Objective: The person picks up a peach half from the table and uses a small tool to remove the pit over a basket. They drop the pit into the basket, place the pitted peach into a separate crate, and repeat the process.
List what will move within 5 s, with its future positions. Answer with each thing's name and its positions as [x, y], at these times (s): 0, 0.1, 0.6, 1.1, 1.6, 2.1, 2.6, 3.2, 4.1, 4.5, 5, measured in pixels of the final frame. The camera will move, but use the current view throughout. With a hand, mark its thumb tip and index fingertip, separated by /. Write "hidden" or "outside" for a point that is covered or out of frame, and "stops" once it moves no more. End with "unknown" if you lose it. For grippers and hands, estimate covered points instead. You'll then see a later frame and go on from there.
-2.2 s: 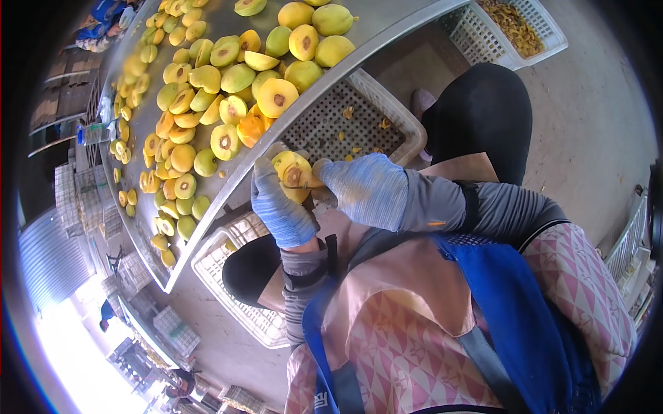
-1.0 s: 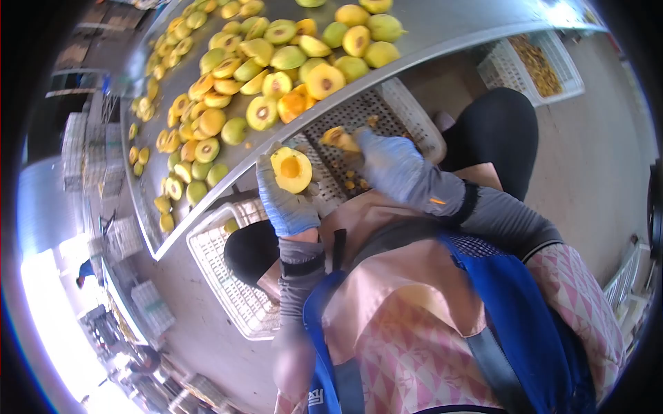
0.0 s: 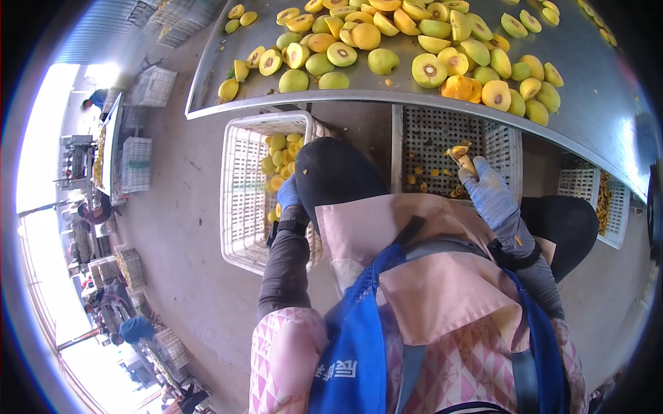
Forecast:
small metal pitting tool with wooden handle: [463, 160] [463, 161] [469, 159] [491, 166] [547, 119] [542, 86] [549, 89] [545, 88] [530, 87] [542, 93] [569, 129]
mushy orange peach: [461, 89] [461, 89] [461, 89] [461, 89] [461, 89] [480, 85] [475, 84] [478, 86] [502, 89] [524, 91] [543, 128]
left hand: [305, 178]/[303, 178] [308, 181]/[306, 181] [381, 130]/[383, 115] [483, 149]/[487, 153] [469, 95]/[453, 67] [486, 88]/[479, 71] [474, 76]/[471, 70] [482, 85]/[472, 74] [490, 77]/[493, 67] [523, 80]/[520, 66] [527, 140]/[524, 111]
right hand: [464, 170]/[472, 167] [464, 171]/[472, 168] [475, 177]/[481, 171] [495, 185]/[500, 170] [540, 127]/[549, 118] [535, 93]/[541, 99] [543, 90]/[536, 98] [537, 92]/[534, 93] [523, 101]/[528, 91] [530, 109]/[534, 92] [551, 147]/[550, 115]

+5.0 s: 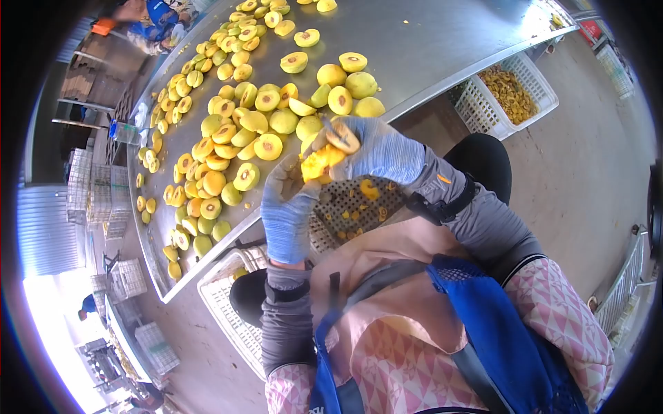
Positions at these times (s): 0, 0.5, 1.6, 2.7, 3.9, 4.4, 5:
small metal pitting tool with wooden handle: [341, 136] [359, 148] [382, 127] [349, 172] [334, 176] [338, 176] [324, 146]
mushy orange peach: [321, 162] [328, 173] [359, 186] stops
yellow peach half: hidden hidden hidden hidden [236, 123] [237, 119] [282, 156]
left hand: [319, 185]/[305, 162] [327, 195]/[310, 180] [300, 198]/[300, 174] [254, 143]/[238, 132] [227, 157]/[232, 147] [242, 125]/[231, 121] [286, 163]/[274, 149]
right hand: [331, 176]/[317, 146] [341, 185]/[336, 152] [364, 146]/[369, 139] [344, 190]/[354, 172] [331, 194]/[335, 174] [334, 196]/[342, 175] [314, 169]/[322, 151]

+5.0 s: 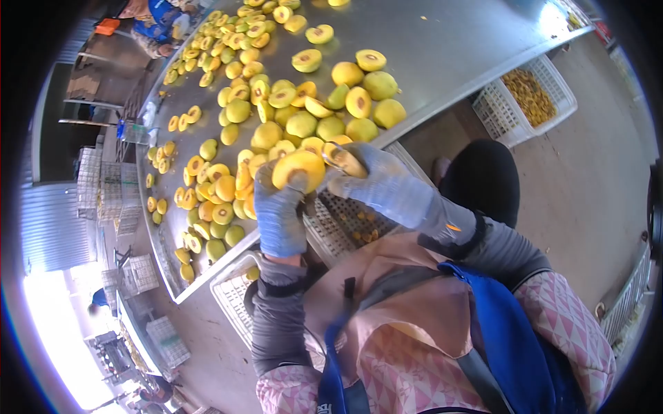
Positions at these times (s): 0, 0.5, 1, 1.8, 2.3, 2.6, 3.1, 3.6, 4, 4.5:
small metal pitting tool with wooden handle: [343, 159] [345, 204] [334, 228] [341, 234] [343, 237] [345, 238] [347, 237] [344, 233] [343, 234] [351, 229]
yellow peach half: [298, 171] [308, 230] [311, 232] [325, 227] [330, 228] [337, 230] [341, 225] [344, 223] [292, 257] hidden
left hand: [302, 177]/[289, 160] [272, 223]/[301, 204] [276, 230]/[296, 203] [289, 221]/[308, 201] [298, 222]/[314, 202] [300, 207]/[330, 203] [317, 209]/[332, 204] [323, 208]/[333, 202] [250, 245]/[278, 230] [213, 241]/[207, 235]
right hand: [333, 185]/[340, 164] [339, 223]/[345, 209] [335, 246]/[343, 222] [339, 251]/[351, 229] [343, 254]/[344, 233] [345, 256]/[353, 235] [347, 253]/[341, 239] [345, 245]/[344, 242] [350, 247]/[344, 239] [358, 243]/[361, 227]

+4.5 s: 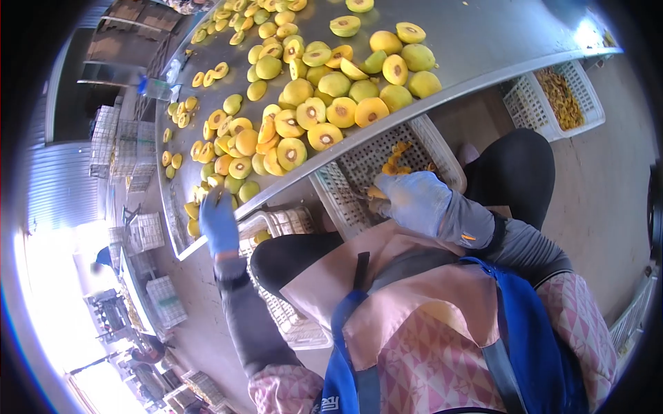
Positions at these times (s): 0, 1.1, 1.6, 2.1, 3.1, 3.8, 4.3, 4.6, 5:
small metal pitting tool with wooden handle: [375, 193] [371, 170] [369, 172] [368, 178] [392, 188] [383, 188] [382, 179] [386, 150] [378, 171]
orange-yellow peach half: [267, 128] [354, 186] [345, 168] [351, 167] [357, 173] hidden hidden hidden hidden
yellow peach half with pale kernel: [324, 136] [324, 136] [324, 136] [324, 136] [324, 136] [324, 136] [327, 135] [319, 141] [338, 173]
left hand: [227, 193]/[221, 186] [325, 164]/[350, 160] [318, 160]/[334, 143] [334, 161]/[339, 145] [319, 156]/[352, 148] [260, 176]/[249, 168] [327, 143]/[310, 124] [320, 137]/[313, 131] [295, 164]/[327, 143]
right hand: [380, 208]/[386, 191] [374, 186]/[381, 168] [372, 188]/[380, 172] [368, 194]/[379, 180] [395, 178]/[392, 203] [388, 203]/[390, 187] [388, 195]/[391, 179] [379, 167]/[383, 148] [368, 183]/[375, 170]

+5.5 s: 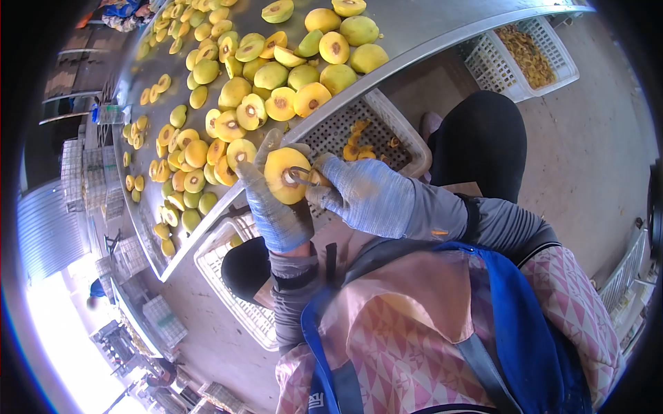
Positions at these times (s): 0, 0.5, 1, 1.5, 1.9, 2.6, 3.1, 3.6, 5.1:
small metal pitting tool with wooden handle: [310, 177] [315, 175] [315, 175] [315, 174] [319, 158] [319, 174] [322, 182] [321, 184] [320, 191]
yellow peach half with pale kernel: [287, 175] [295, 171] [296, 173] [294, 175] [303, 181] [302, 168] [307, 177] [308, 172] [316, 177]
left hand: [235, 169]/[274, 138] [244, 169]/[279, 139] [244, 174]/[282, 140] [248, 166]/[284, 139] [273, 155]/[301, 143] [271, 163]/[284, 145] [275, 150]/[303, 146] [267, 158]/[297, 148] [302, 166]/[305, 155]
right hand: [315, 195]/[323, 168] [317, 196]/[325, 170] [316, 197]/[326, 172] [316, 192]/[327, 171] [323, 176]/[330, 154] [318, 190]/[328, 165] [322, 201]/[329, 176] [323, 199]/[335, 182] [326, 193]/[334, 190]

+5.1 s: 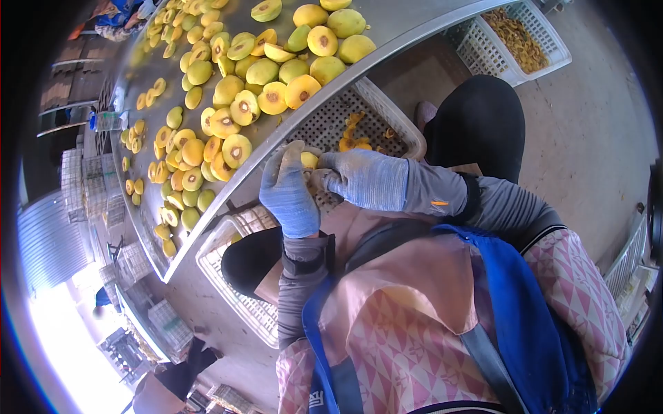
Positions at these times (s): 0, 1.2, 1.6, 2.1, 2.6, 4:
small metal pitting tool with wooden handle: [313, 178] [328, 170] [328, 168] [314, 152] [299, 147] [300, 149]
yellow peach half with pale kernel: [308, 164] [214, 257] hidden hidden hidden hidden
large yellow peach half: [225, 122] [225, 122] [225, 122] [216, 121] [270, 163] [275, 152]
left hand: [293, 154]/[296, 144] [185, 250]/[201, 237] [198, 246]/[191, 244] [224, 122]/[203, 111] [255, 157]/[258, 142] [254, 153]/[247, 136]
right hand: [318, 179]/[327, 177] [336, 179]/[326, 158] [338, 177]/[339, 161] [319, 167]/[328, 150] [298, 169]/[306, 147] [303, 165]/[312, 145]

